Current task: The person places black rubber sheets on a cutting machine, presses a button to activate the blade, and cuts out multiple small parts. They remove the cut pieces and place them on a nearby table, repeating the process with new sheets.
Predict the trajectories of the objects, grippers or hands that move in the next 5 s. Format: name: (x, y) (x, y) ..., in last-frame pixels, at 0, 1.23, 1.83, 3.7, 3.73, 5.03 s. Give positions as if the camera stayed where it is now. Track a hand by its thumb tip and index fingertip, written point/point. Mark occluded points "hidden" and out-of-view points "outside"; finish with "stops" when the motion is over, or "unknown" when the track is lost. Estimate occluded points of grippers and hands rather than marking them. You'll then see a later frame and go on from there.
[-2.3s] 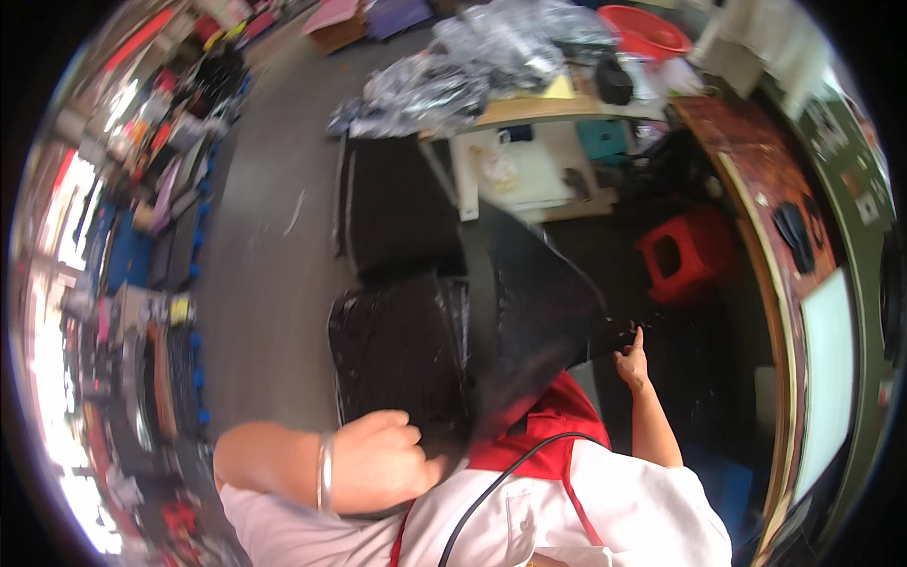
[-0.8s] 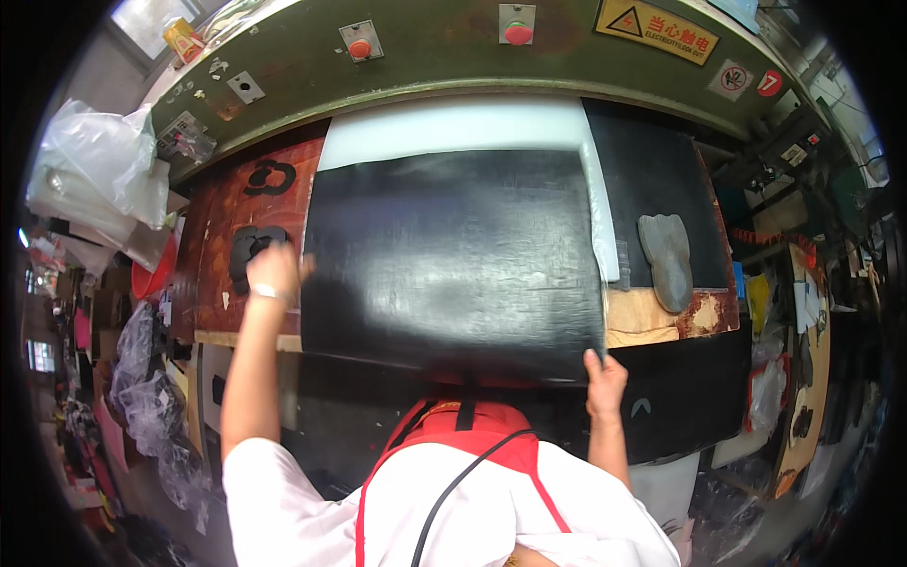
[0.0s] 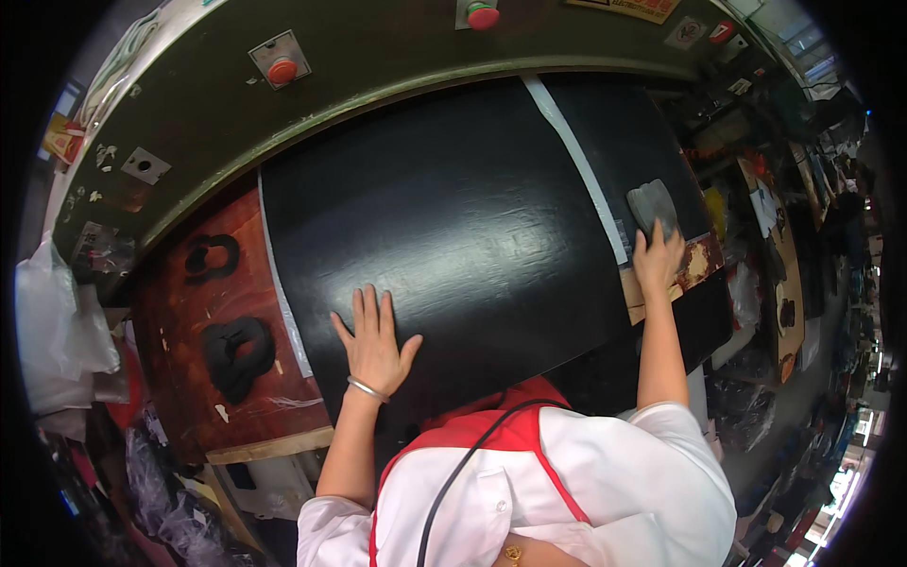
black rubber sheet: (442, 252) (415, 205) (404, 158) (409, 187) (410, 184) (419, 120)
grey metal cutting die: (653, 211) (361, 253) (338, 185) (389, 184) (388, 181) (380, 124)
red wooden sliding table with white cutting board: (432, 262) (432, 262) (391, 220) (385, 236) (385, 236) (473, 149)
left hand: (413, 338)/(384, 294) (348, 308)/(315, 288) (303, 270)/(290, 250) (330, 286)/(311, 258) (326, 280)/(308, 253) (289, 241)/(289, 239)
right hand: (636, 232)/(654, 213) (379, 298)/(377, 247) (467, 84)/(470, 87) (411, 239)/(411, 175) (409, 234)/(409, 171) (414, 191)/(422, 188)

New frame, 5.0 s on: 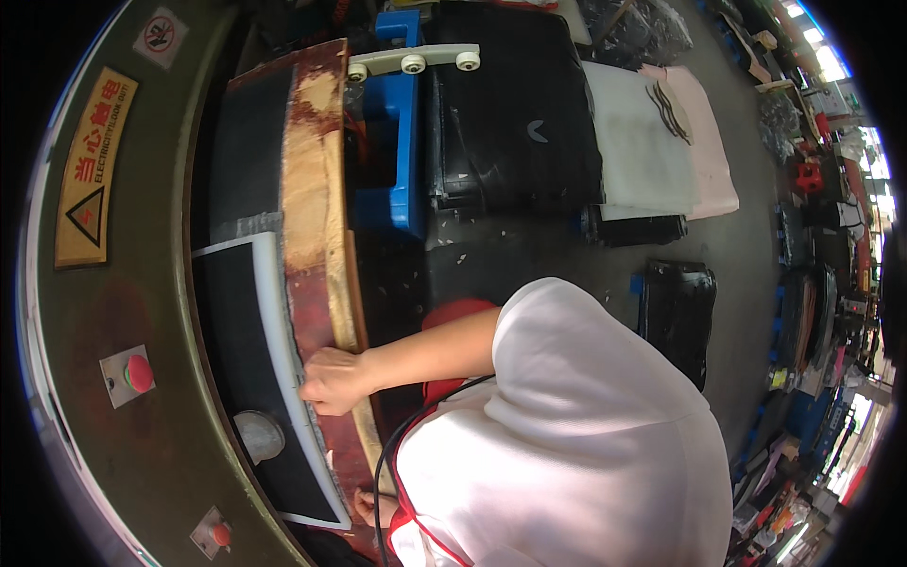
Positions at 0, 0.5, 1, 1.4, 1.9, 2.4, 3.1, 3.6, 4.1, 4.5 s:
black rubber sheet: (252, 390) (322, 378) (334, 401) (280, 395) stops
grey metal cutting die: (258, 434) (320, 446) (308, 384) (233, 406) (247, 394) (261, 383) (298, 306) (226, 314) stops
red wooden sliding table with white cutting board: (283, 333) (344, 438) (344, 438) (295, 423) (298, 356) (315, 348) (351, 399) (304, 394) (283, 397) (284, 302)
left hand: (355, 494)/(352, 490) (400, 482)/(375, 488) (400, 486)/(377, 493) (369, 485)/(354, 483) (349, 494)/(344, 490) (385, 489)/(382, 485) (404, 484)/(386, 487) (382, 476)/(363, 474) (334, 475)/(325, 471) (331, 467)/(330, 461)
right hand: (324, 404)/(321, 393) (378, 439)/(322, 422) (370, 372)/(313, 359) (187, 387)/(168, 367) (317, 393)/(300, 376) (312, 398)/(278, 372) (353, 308)/(307, 268) (221, 384)/(197, 365) (256, 378)/(238, 357) (321, 374)/(320, 357)

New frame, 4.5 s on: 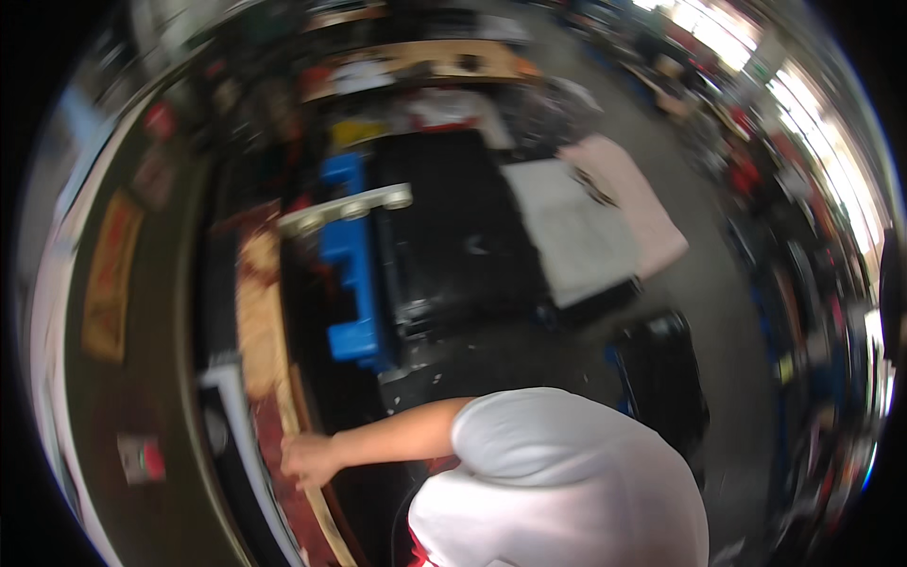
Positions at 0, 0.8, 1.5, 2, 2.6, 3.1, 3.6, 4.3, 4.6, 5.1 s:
black rubber sheet: (234, 475) (234, 475) (234, 475) (283, 435) (341, 503) (343, 512) (330, 496) (276, 451) (283, 459) (312, 483)
grey metal cutting die: (215, 430) (275, 435) (316, 283) (312, 275) stops
red wooden sliding table with white cutting board: (262, 425) (348, 479) stops
black U-shaped rubber cutout: hidden hidden hidden (362, 438) outside hidden hidden hidden hidden hidden
black U-shaped rubber cutout: hidden hidden hidden hidden hidden (379, 470) outside hidden hidden hidden
black U-shaped rubber cutout: (376, 566) (376, 566) (376, 566) (376, 566) (376, 566) (376, 566) hidden hidden hidden (417, 549)
left hand: outside/(325, 566) (319, 507)/(296, 511) (333, 488)/(312, 491) (348, 428)/(330, 419) outside (383, 460)/(367, 454) outside outside unknown
right hand: (304, 488)/(301, 473) (321, 458)/(281, 430) (350, 360)/(340, 313) (350, 420)/(356, 436) (389, 363)/(391, 381) (395, 426)/(382, 448) (425, 471)/(438, 463) (358, 490)/(352, 506) (362, 472)/(364, 491) (414, 541)/(417, 545)

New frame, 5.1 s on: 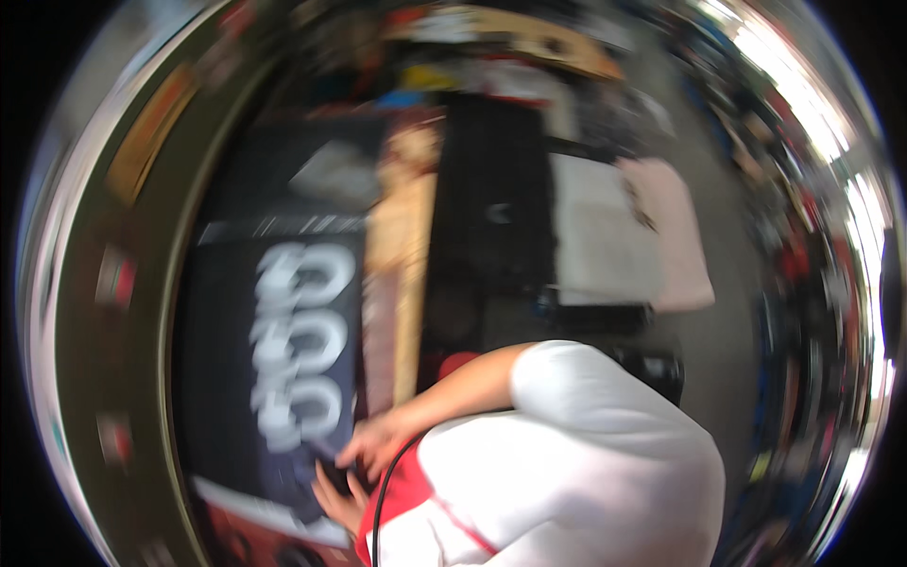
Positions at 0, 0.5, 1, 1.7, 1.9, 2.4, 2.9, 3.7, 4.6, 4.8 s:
black rubber sheet: (269, 371) (254, 403) (253, 387) (259, 412) (268, 397) (255, 412) (234, 431) (224, 411) (259, 410) (270, 415)
grey metal cutting die: (337, 176) (337, 176) (337, 176) (337, 176) (315, 173) (281, 219) (236, 471) hidden (235, 477) (249, 480)
red wooden sliding table with white cutting board: (298, 354) (298, 354) (298, 354) (298, 354) (298, 354) (298, 354) (298, 354) (252, 417) (294, 425) (307, 426)
black U-shaped rubber cutout: (340, 475) (251, 533) outside stops
small black rubber cutout: hidden (238, 502) outside hidden hidden hidden hidden hidden hidden hidden
left hand: (348, 472)/(315, 462) (245, 566)/(253, 552) outside (286, 491)/(259, 502) (296, 489)/(269, 501) (301, 484)/(271, 498) (307, 476)/(275, 498) (262, 498)/(263, 506) (333, 514)/(338, 516) (356, 514)/(359, 519)
right hand: (337, 462)/(340, 470) (332, 412)/(348, 431) (339, 339)/(344, 356) (331, 232)/(323, 215) (350, 198)/(341, 162) (317, 244)/(310, 207) (284, 459)/(234, 451) (194, 279)/(192, 264) (287, 469)/(244, 455) (214, 409)/(192, 383)

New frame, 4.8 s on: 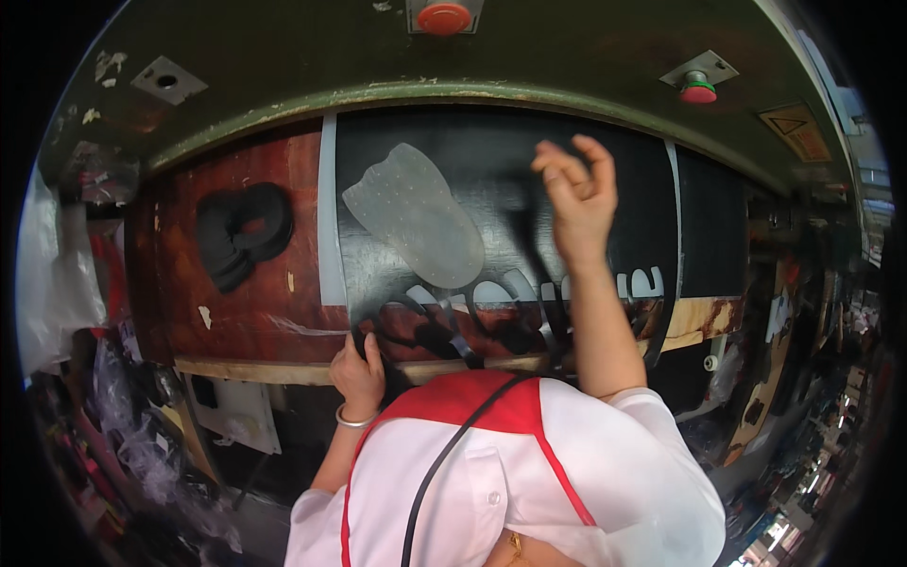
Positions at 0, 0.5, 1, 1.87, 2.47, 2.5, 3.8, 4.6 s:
black rubber sheet: (503, 234) (504, 240) (497, 224) (509, 191) (503, 236) (503, 239) (509, 183) (481, 237)
grey metal cutting die: (414, 214) (447, 194) (496, 155) (496, 155) (504, 183) (515, 183) (554, 134) (622, 192)
red wooden sliding table with white cutting board: (468, 255) (461, 251) (463, 252) (475, 214) (470, 258) (470, 260) (479, 209) (468, 256)
left hand: (370, 334)/(359, 331) (371, 332)/(362, 326) (362, 301)/(350, 298) (331, 213)/(332, 225) (350, 327)/(353, 327) (350, 333)/(354, 332) (319, 206)/(327, 218) (338, 350)/(348, 354)
right hand: (533, 177)/(559, 136) (477, 265)/(498, 191) (535, 184)/(576, 134) (670, 219)/(665, 223) (521, 241)/(559, 181) (538, 244)/(570, 187) (663, 213)/(656, 221) (631, 247)/(658, 217)

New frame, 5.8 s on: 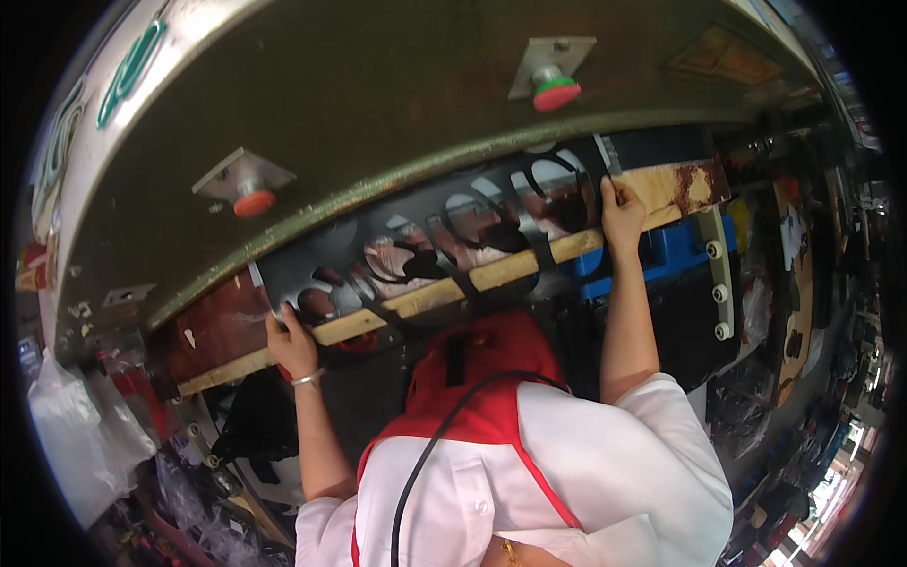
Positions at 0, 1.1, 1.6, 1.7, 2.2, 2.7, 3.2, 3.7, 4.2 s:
black rubber sheet: (439, 238) (498, 315) (513, 324) (510, 317) (503, 316) (502, 282) (487, 336) (514, 295) (503, 297)
grey metal cutting die: (539, 146) (680, 262) (690, 297) stops
red wooden sliding table with white cutting board: (439, 248) (479, 300) stops
black U-shaped rubber cutout: hidden (600, 337) (594, 324) (558, 293) (483, 298) hidden hidden hidden hidden
black U-shaped rubber cutout: (555, 380) (555, 380) (555, 380) (555, 380) (555, 380) (510, 323) (350, 386) hidden hidden
black U-shaped rubber cutout: (439, 317) (439, 317) (439, 317) (439, 317) (439, 317) (439, 317) (439, 317) (432, 340) hidden
left hand: (284, 304)/(288, 311) (569, 363)/(580, 343) (606, 332)/(603, 316) (563, 295)/(562, 274) (500, 375)/(516, 340) (487, 343)/(491, 341) (332, 394)/(328, 370) (436, 351)/(431, 334) (200, 412)/(199, 389)
right hand: (605, 177)/(606, 182) (671, 294)/(688, 276) (585, 386)/(601, 372) (574, 384)/(588, 370) (574, 383)/(571, 379) (555, 375)/(564, 367) (522, 396)/(534, 382) (463, 370)/(471, 366) (431, 399)/(444, 373)

